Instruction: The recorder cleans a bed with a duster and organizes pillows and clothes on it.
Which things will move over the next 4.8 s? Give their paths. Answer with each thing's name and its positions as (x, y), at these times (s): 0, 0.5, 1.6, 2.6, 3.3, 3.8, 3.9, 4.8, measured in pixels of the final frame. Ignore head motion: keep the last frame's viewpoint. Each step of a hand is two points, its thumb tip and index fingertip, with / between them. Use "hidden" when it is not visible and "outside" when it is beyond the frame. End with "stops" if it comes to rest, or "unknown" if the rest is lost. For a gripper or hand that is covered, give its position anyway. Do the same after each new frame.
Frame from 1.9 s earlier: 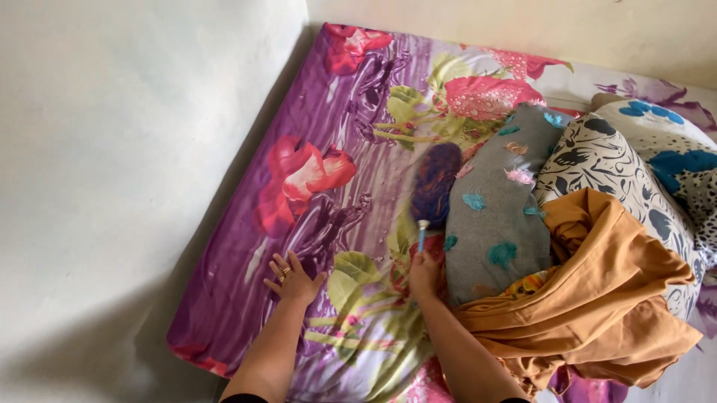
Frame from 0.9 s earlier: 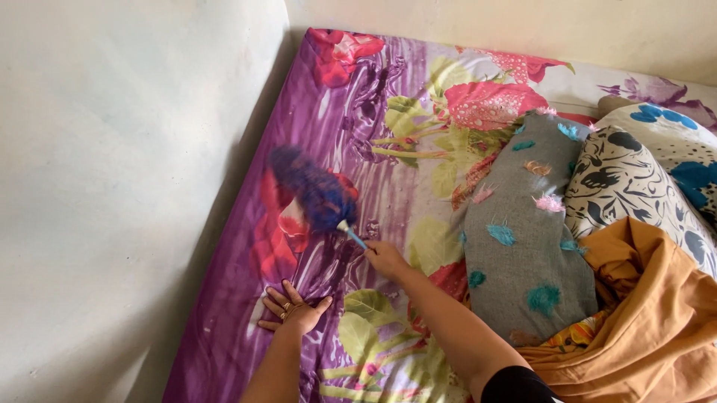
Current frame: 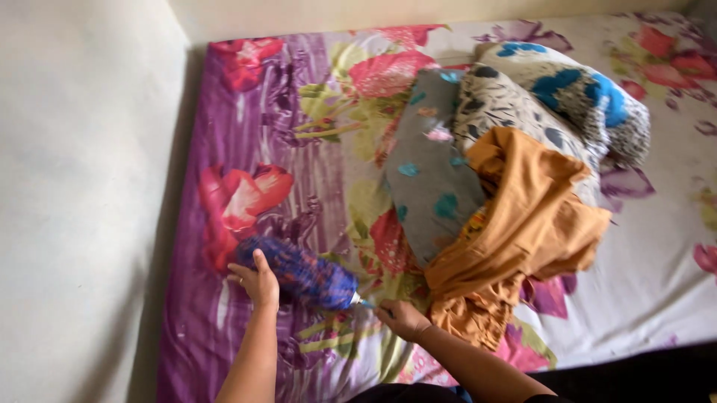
purple duster with blue handle: (307, 276) (472, 230) (625, 266) outside outside outside outside hidden
left hand: (258, 250)/(228, 267) (405, 227)/(370, 221) (625, 350)/(615, 302) (671, 358)/(664, 359) outside outside outside (664, 267)/(643, 237)
right hand: (376, 313)/(383, 317) (534, 329)/(532, 333) (661, 336)/(655, 345) outside outside outside outside outside/(712, 302)

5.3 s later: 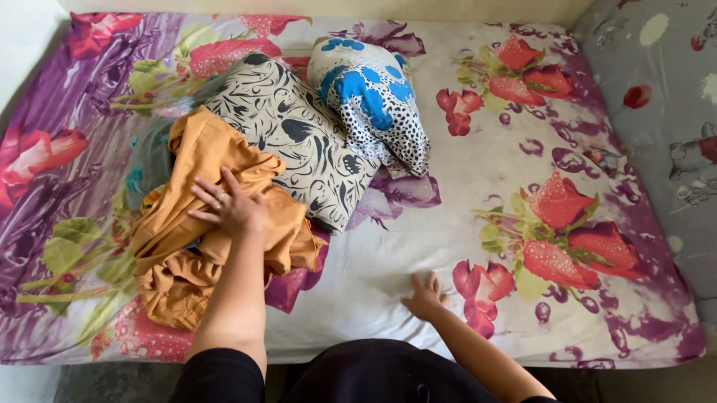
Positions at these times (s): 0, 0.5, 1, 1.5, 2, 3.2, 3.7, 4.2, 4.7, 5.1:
orange embroidered garment: (202, 179) (226, 193) (394, 167) (412, 206) (407, 213) (414, 207) (408, 223) (417, 208) (420, 212) (391, 197)
left hand: (260, 191)/(213, 164) (235, 158)/(250, 160) (378, 126)/(411, 134) (411, 160)/(408, 138) (454, 186)/(452, 178) (431, 184)/(393, 145) (408, 172)/(418, 183) (401, 157)/(409, 164) (408, 152)/(420, 157) (375, 113)/(395, 117)
right hand: (401, 299)/(414, 272) (385, 252)/(385, 236) (440, 200)/(429, 187) (554, 187)/(523, 173) (500, 189)/(483, 169) (501, 164)/(490, 165) (466, 188)/(462, 175) (506, 178)/(493, 182) (521, 171)/(505, 183) (435, 225)/(442, 194)

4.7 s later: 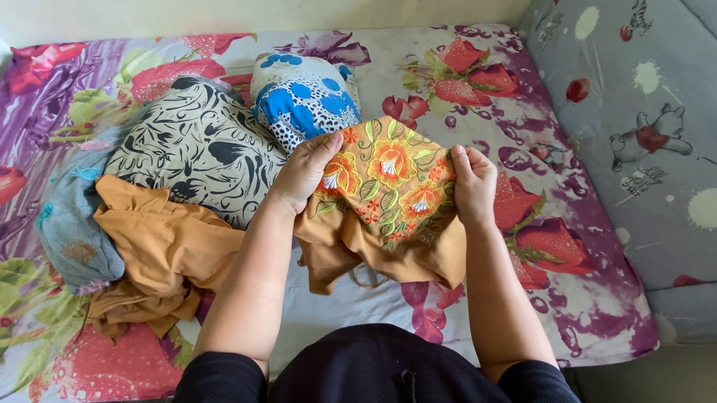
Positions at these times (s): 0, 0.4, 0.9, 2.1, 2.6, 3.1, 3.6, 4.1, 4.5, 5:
orange embroidered garment: (383, 199) (354, 187) (353, 190) (370, 197) (371, 194) (360, 191) (337, 229) (346, 236) stops
grey bolster with colored tufts: (76, 216) (76, 216) (76, 216) (76, 216) (76, 216) (76, 216) (76, 216) (76, 216) (76, 216) (95, 205)
left hand: (336, 135)/(353, 140) (295, 100)/(324, 104) (260, 110)/(234, 92) (366, 162)/(348, 133) (331, 175)/(342, 150) (286, 156)/(299, 140) (261, 199)/(262, 194) (248, 211)/(235, 196) (234, 194)/(196, 182) (140, 245)/(76, 252)
right hand: (457, 147)/(445, 160) (386, 207)/(394, 178) (432, 160)/(421, 165) (394, 167)/(397, 145) (433, 145)/(434, 123) (459, 146)/(450, 126) (377, 178)/(377, 165) (330, 205)/(339, 168) (344, 201)/(334, 179) (288, 216)/(277, 191)

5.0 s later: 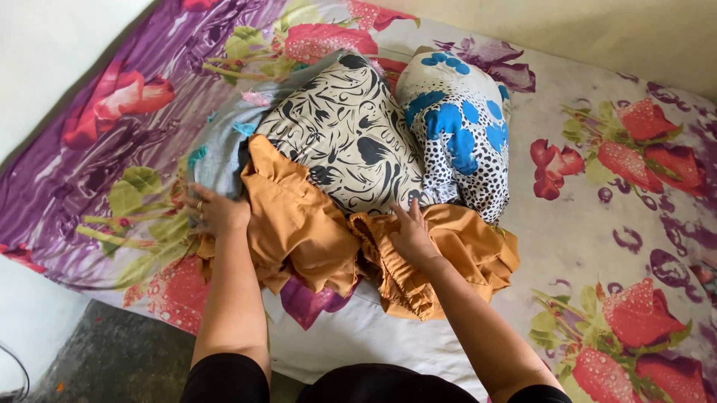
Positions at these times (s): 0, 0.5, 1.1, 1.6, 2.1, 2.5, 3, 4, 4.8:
orange embroidered garment: (439, 260) (439, 260) (439, 260) (439, 260) (439, 260) (439, 260) (439, 260) (452, 236) (472, 303)
grey bolster with colored tufts: (224, 151) (218, 160) (279, 307) (528, 395) outside outside outside stops
left hand: (243, 200)/(188, 186) (222, 157)/(212, 140) (313, 269)/(312, 241) (362, 323)/(429, 336) (406, 258)/(408, 253) (528, 313)/(518, 309) (393, 289)/(381, 242) (461, 259)/(495, 194) (517, 281)/(514, 257)
right hand: (394, 233)/(391, 201) (353, 252)/(359, 222) (364, 311)/(390, 254) (655, 317)/(635, 274) outside outside (528, 329)/(571, 305) (556, 270)/(543, 256) (582, 276)/(569, 270)

